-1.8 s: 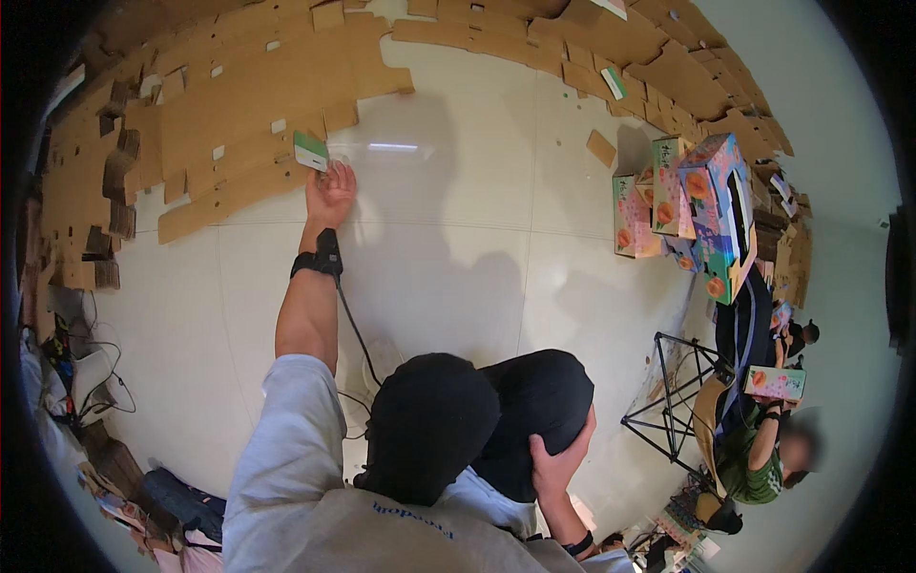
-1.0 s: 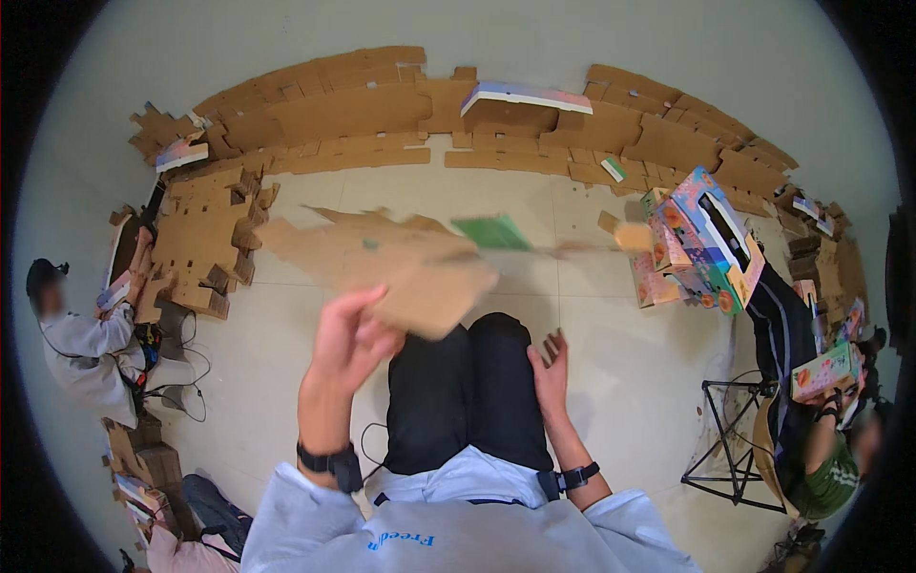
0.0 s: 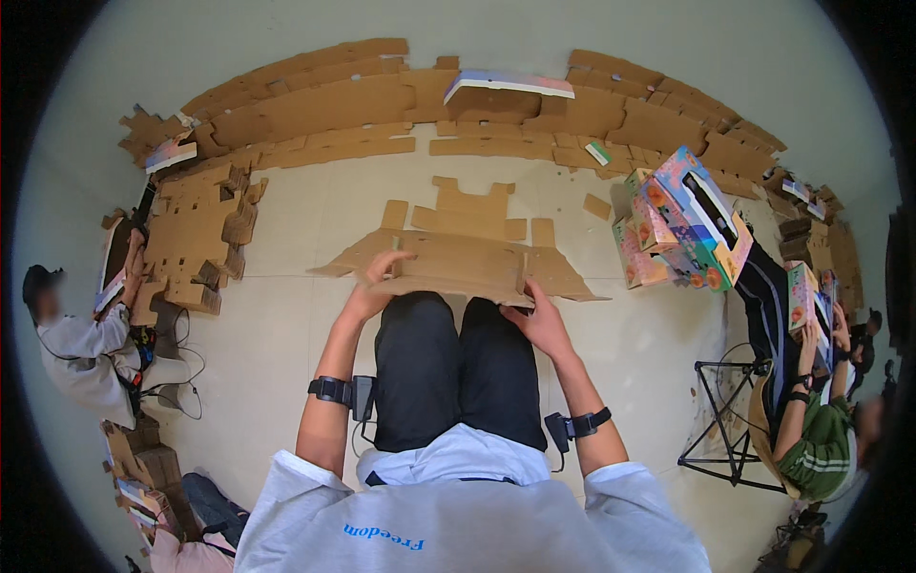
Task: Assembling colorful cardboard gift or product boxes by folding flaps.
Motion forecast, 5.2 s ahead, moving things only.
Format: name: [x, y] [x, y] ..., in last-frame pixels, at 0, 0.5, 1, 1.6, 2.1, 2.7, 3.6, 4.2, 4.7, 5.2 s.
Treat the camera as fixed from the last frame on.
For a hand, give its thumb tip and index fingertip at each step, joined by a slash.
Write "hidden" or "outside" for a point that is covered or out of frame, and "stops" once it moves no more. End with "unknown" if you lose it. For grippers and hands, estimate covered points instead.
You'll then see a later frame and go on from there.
colorful cardboard peach box with orange end flap: [461, 258] [433, 300] [441, 323] [431, 323] [403, 325] [454, 328] [458, 319] [475, 329] [485, 329] [496, 315]
left hand: [406, 284]/[409, 252] [411, 332]/[419, 313] [418, 455]/[424, 417] [400, 443]/[412, 408] [417, 451]/[437, 421] [423, 445]/[449, 415] [338, 436]/[327, 404] [461, 453]/[492, 429] [417, 472]/[449, 458] [437, 429]/[393, 381]
right hand: [503, 311]/[521, 279] [553, 324]/[556, 304] [532, 445]/[526, 427] [597, 416]/[599, 375] [566, 423]/[576, 420] [492, 404]/[505, 398] [527, 371]/[572, 327] [521, 374]/[557, 323] [520, 373]/[550, 328] [574, 351]/[557, 339]

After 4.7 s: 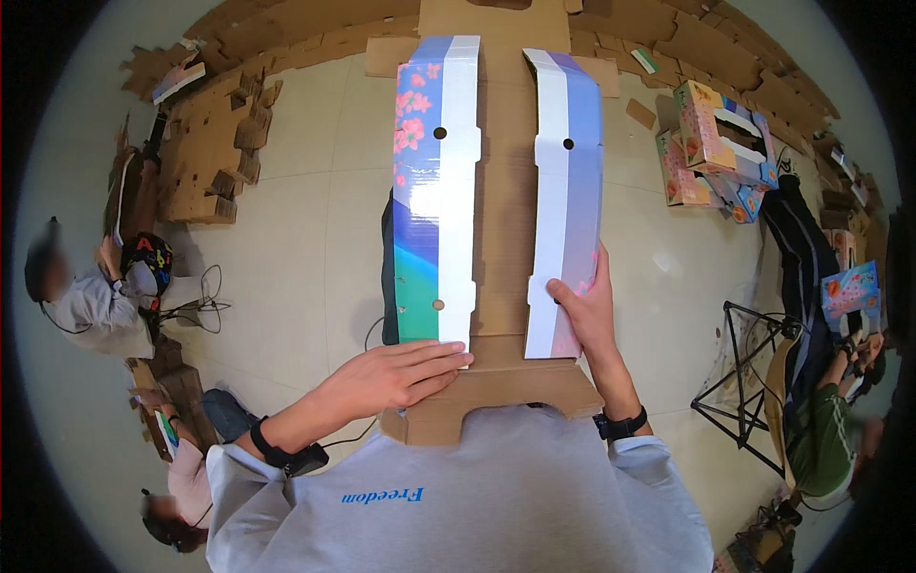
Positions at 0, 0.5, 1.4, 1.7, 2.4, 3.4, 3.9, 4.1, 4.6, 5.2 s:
colorful cardboard peach box with orange end flap: [501, 222] [516, 203] [523, 211] [525, 208] [524, 213] [501, 243] [503, 248] [508, 248] [519, 241] [482, 248]
left hand: [421, 385]/[457, 371] [447, 337]/[402, 280] [431, 274]/[429, 246] [445, 272]/[428, 213] [438, 287]/[436, 281] [419, 325]/[398, 286] [416, 328]/[401, 266] [421, 320]/[407, 263] [427, 334]/[413, 276] [468, 138]/[443, 94]
right hand: [545, 280]/[583, 233] [607, 262]/[589, 247] [560, 321]/[601, 276] [562, 308]/[604, 271] [566, 304]/[604, 271] [540, 313]/[573, 270] [448, 333]/[451, 284] [444, 329]/[445, 292] [447, 344]/[445, 313] [476, 348]/[481, 288]

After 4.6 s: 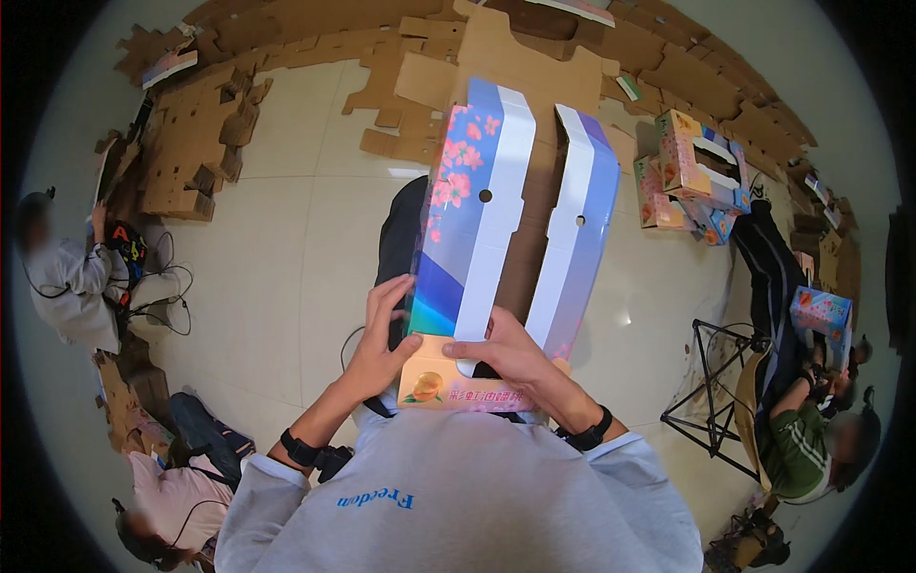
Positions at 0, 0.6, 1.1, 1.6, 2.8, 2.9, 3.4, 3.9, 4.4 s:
colorful cardboard peach box with orange end flap: [515, 251] [483, 255] [488, 262] [489, 254] [494, 256] [491, 259] [492, 264] [494, 262] [500, 262]
left hand: [420, 339]/[408, 280] [478, 148]/[457, 103] [474, 146]/[443, 122] [435, 132]/[341, 106] [374, 124]/[415, 127] [379, 117]/[416, 119] [413, 133]/[424, 117] [430, 200]/[410, 137] [448, 217]/[421, 140]
right hand: [442, 349]/[439, 319] [478, 350]/[484, 292] [530, 160]/[547, 141] [597, 152]/[584, 152] [577, 148]/[564, 137] [574, 149]/[563, 137] [578, 153]/[576, 143] [588, 156]/[580, 139] [493, 198]/[463, 137]

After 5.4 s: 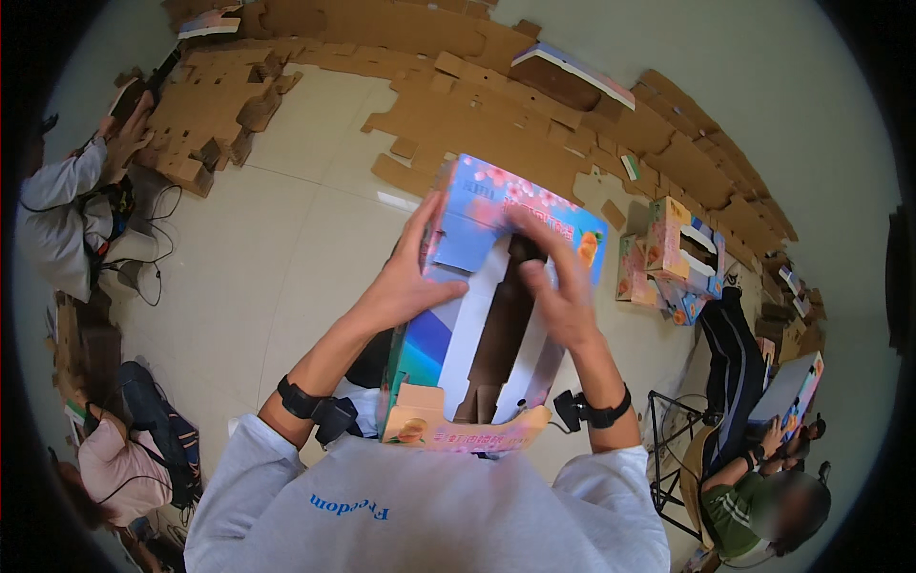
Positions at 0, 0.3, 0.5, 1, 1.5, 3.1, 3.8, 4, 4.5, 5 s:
colorful cardboard peach box with orange end flap: [494, 308] [478, 305] [454, 304] [546, 237] [685, 205] [671, 189] stops
colorful cardboard peach box with pink end flap: [484, 136] [484, 136] [484, 136] [484, 136] [484, 136] [472, 138] [527, 142] [536, 219] [535, 241] [509, 264]
left hand: [458, 287]/[432, 201] [409, 280]/[391, 223] [371, 284]/[372, 239] [365, 279]/[351, 242] [352, 281]/[338, 242] [287, 343]/[248, 323] [370, 315]/[369, 287] [387, 319]/[381, 284] [446, 262]/[441, 255] [448, 289]/[426, 246]
right hand: [518, 270]/[517, 219] [541, 355]/[549, 323] [504, 405]/[520, 352] [612, 322]/[617, 298] [636, 294]/[637, 287] [520, 237]/[526, 239] [514, 206]/[500, 196] [439, 232]/[427, 236] [464, 240]/[436, 246] [455, 294]/[407, 303]

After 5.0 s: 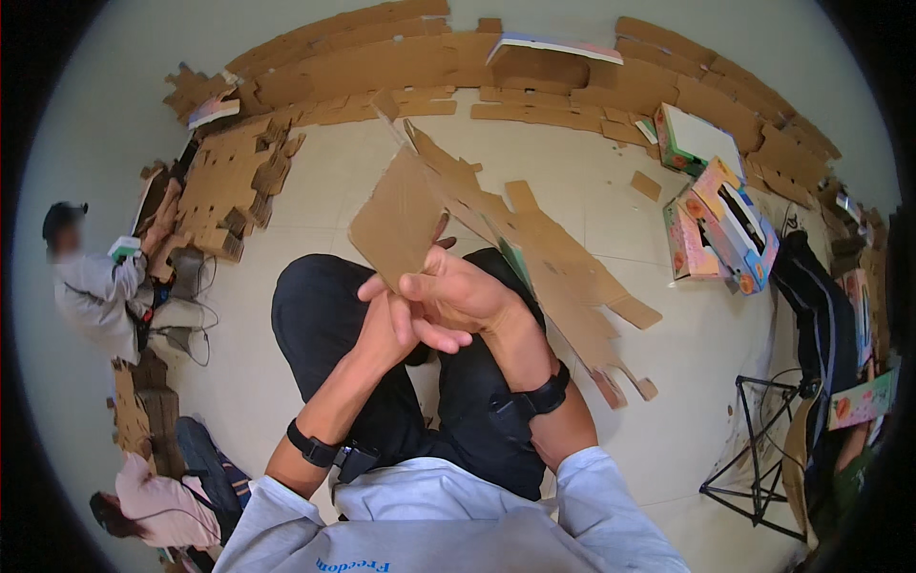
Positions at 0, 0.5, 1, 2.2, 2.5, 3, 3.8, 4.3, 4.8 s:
colorful cardboard peach box with pink end flap: [501, 244] [455, 286] [374, 267] [354, 360] [379, 331] [419, 303] [430, 313] [455, 322] [411, 291]
left hand: [442, 291]/[418, 252] [303, 443]/[331, 452] [339, 446]/[363, 424] [355, 431]/[352, 430] [364, 416]/[359, 419] [347, 416]/[347, 397] [389, 427]/[404, 406] [404, 448]/[428, 434] [370, 423]/[380, 392]
right hand: [398, 271]/[357, 295] [306, 438]/[331, 463] [355, 436]/[366, 448] [567, 382]/[588, 351] [529, 399]/[545, 359] [491, 457]/[477, 430] [594, 463]/[605, 413] [540, 446]/[547, 448] [529, 377]/[567, 337]

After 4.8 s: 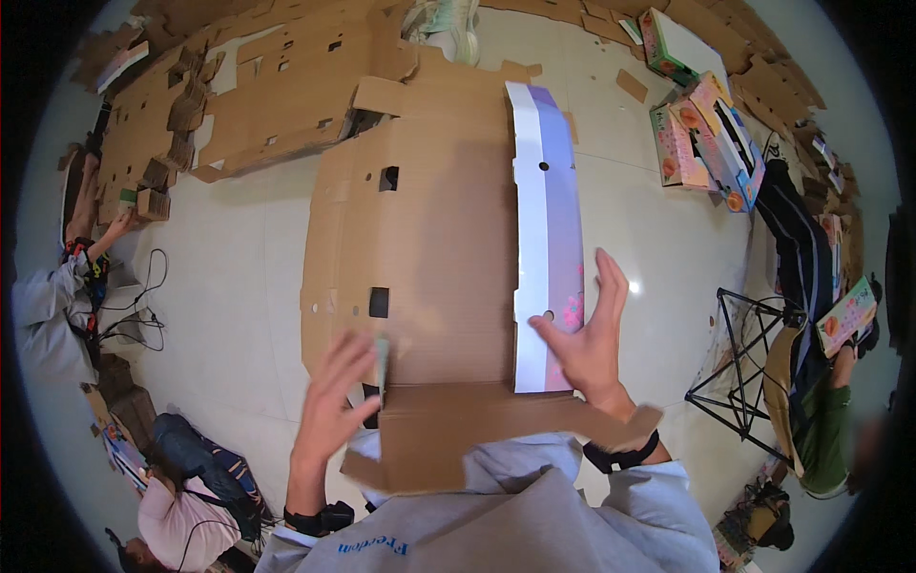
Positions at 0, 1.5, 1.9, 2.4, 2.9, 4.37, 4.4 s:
colorful cardboard peach box with pink end flap: [451, 244] [431, 260] [451, 251] [451, 242] [441, 232] [471, 293] [471, 292]
left hand: [363, 388]/[367, 348] [437, 423]/[442, 390] [381, 444]/[409, 405] [389, 364]/[337, 315] [359, 296]/[335, 282] [411, 154]/[342, 129] [399, 151]/[319, 126]
right hand: [550, 308]/[594, 259] [511, 344]/[531, 276] [534, 325]/[547, 273] [547, 319]/[571, 271] [531, 291]/[549, 249] [553, 139]/[552, 138] [569, 135]/[568, 138]

